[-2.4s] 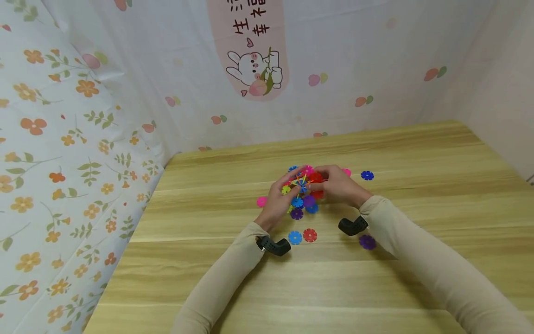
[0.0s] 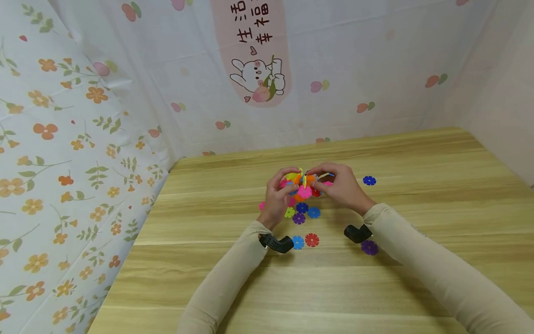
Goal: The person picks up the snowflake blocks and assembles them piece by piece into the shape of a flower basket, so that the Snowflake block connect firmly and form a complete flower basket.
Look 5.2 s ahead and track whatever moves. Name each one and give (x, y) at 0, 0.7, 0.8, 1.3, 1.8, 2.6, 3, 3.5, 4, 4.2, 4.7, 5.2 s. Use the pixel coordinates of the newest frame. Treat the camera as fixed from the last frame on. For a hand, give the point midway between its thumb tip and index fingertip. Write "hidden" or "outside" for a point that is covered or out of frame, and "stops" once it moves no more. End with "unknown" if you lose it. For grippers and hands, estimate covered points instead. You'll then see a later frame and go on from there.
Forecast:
multicolored snowflake block assembly: (304, 184) (305, 186) (305, 186) (295, 187) (295, 185) (300, 190) (307, 197) (309, 199) stops
purple snowflake block: (370, 248) (370, 248) (370, 248) (370, 248) (364, 244) (356, 219) (327, 178) (317, 178) (315, 178) (316, 179) (316, 182) (316, 185)
left hand: (302, 177) (309, 179) (308, 181) (297, 179) (294, 176) (300, 177) (307, 180) (309, 183) (307, 183) (308, 183) (310, 184) (313, 183)
right hand: (312, 179) (314, 185) (315, 184) (349, 226) (362, 249) (356, 222) (331, 175) (321, 175) (318, 175) (318, 174) (316, 177) (316, 181)

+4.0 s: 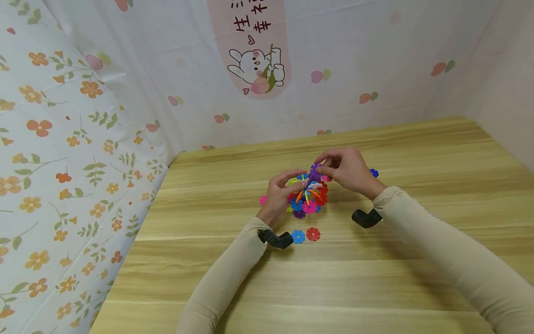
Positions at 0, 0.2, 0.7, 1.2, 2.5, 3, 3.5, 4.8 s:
purple snowflake block: (316, 173) (317, 174) (317, 177) (317, 179) (311, 177) (311, 175) (305, 171) (304, 169)
dark blue snowflake block: (374, 173) (374, 173) (374, 173) (374, 173) (379, 163) (373, 169) (328, 172) (315, 174)
right hand: (320, 169) (319, 168) (317, 171) (317, 175) (381, 164) (375, 168) (333, 170) (317, 172)

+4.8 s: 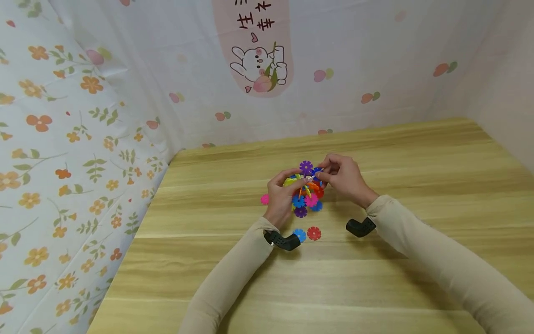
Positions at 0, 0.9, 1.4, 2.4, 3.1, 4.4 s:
multicolored snowflake block assembly: (305, 187) (295, 180) (296, 182) (297, 182) stops
purple snowflake block: (306, 168) (289, 160) (292, 163) (290, 163) (295, 161) (282, 177)
dark blue snowflake block: (318, 173) (303, 163) (305, 165) (303, 163) (308, 160) (288, 165)
light blue snowflake block: (317, 206) (319, 203) (316, 175) (315, 172) (318, 169) (299, 160)
left hand: (307, 173) (290, 168) (296, 174) (296, 173) (299, 167) (303, 171)
right hand: (319, 171) (320, 206) (320, 174) (317, 169) (319, 164) (318, 226)

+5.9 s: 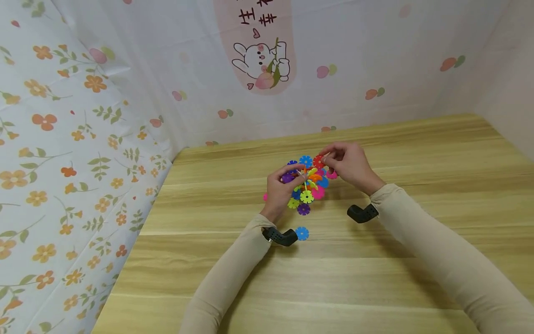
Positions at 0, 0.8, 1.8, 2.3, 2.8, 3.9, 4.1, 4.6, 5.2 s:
dark blue snowflake block: (292, 166) (294, 166) (298, 171) (291, 172) (290, 173) (290, 172) (288, 173) stops
red snowflake block: (320, 161) (319, 167) (321, 166) (312, 163) (312, 163) (311, 163) (310, 164) stops
pink snowflake block: (354, 169) (354, 169) (354, 169) (354, 169) (353, 169) (324, 167) (322, 168) (320, 169) (321, 173)
right hand: (324, 158) (323, 165) (322, 163) (341, 160) (356, 170) (328, 164) (325, 165) (321, 167) (322, 172)

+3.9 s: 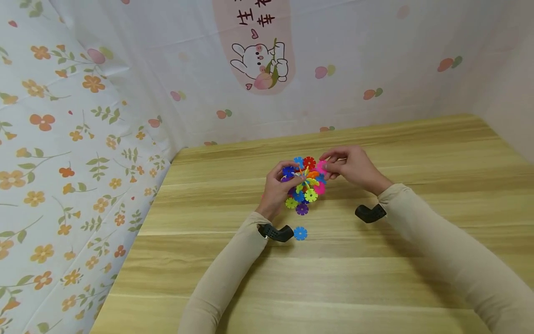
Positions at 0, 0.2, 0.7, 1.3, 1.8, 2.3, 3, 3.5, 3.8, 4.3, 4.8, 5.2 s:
multicolored snowflake block assembly: (304, 180) (303, 180) (302, 181) (304, 183) (302, 180) (301, 183) (301, 183) (302, 181) (302, 179) (305, 176) (316, 179) (315, 179)
purple snowflake block: hidden hidden hidden hidden hidden hidden hidden hidden (288, 188) (296, 188) (310, 193) (310, 194)
dark blue snowflake block: (288, 172) (286, 173) (285, 175) (287, 177) (285, 174) (284, 176) (285, 176) (286, 175) (286, 172) (290, 171) (299, 176) (298, 178)
light blue snowflake block: (399, 214) (399, 214) (399, 214) (399, 214) (399, 214) (399, 214) (399, 214) (399, 214) (399, 214) (397, 211) (343, 170) (334, 168)
right hand: (326, 164) (323, 165) (320, 167) (320, 172) (322, 168) (320, 169) (320, 174) (335, 170) (383, 207) (396, 213) (349, 171) (339, 164)

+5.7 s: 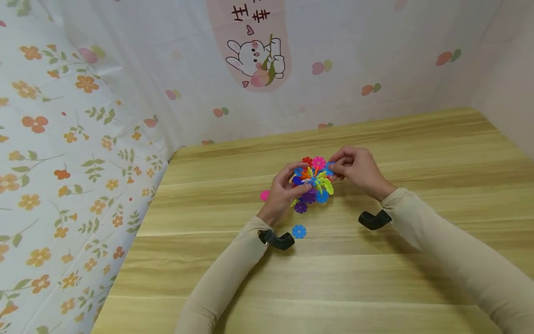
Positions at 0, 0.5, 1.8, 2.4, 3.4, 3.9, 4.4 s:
multicolored snowflake block assembly: (313, 180) (311, 179) (301, 178) (298, 176) (301, 177) (296, 173) (299, 173)
purple snowflake block: (309, 197) (307, 196) (302, 194) (302, 193) (305, 193) (299, 187) (302, 188)
light blue snowflake block: (299, 172) (295, 171) (284, 171) (280, 170) (283, 173) (277, 167) (280, 168)
red snowflake block: (307, 161) (305, 162) (291, 163) (288, 160) stops
pink snowflake block: (319, 163) (316, 163) (303, 162) (298, 159) (298, 160) (293, 156) (294, 157)
light blue snowflake block: (329, 169) (327, 169) (314, 165) (310, 162) (310, 161) (305, 158) (307, 158)
pink snowflake block: hidden hidden (333, 178) (323, 167) (319, 169) (313, 167) (315, 165)
left hand: (312, 175) (308, 174) (299, 168) (294, 166) (299, 169) (290, 162) (291, 161)
right hand: (333, 164) (329, 164) (336, 180) (329, 166) (325, 169) (324, 164) (340, 165)

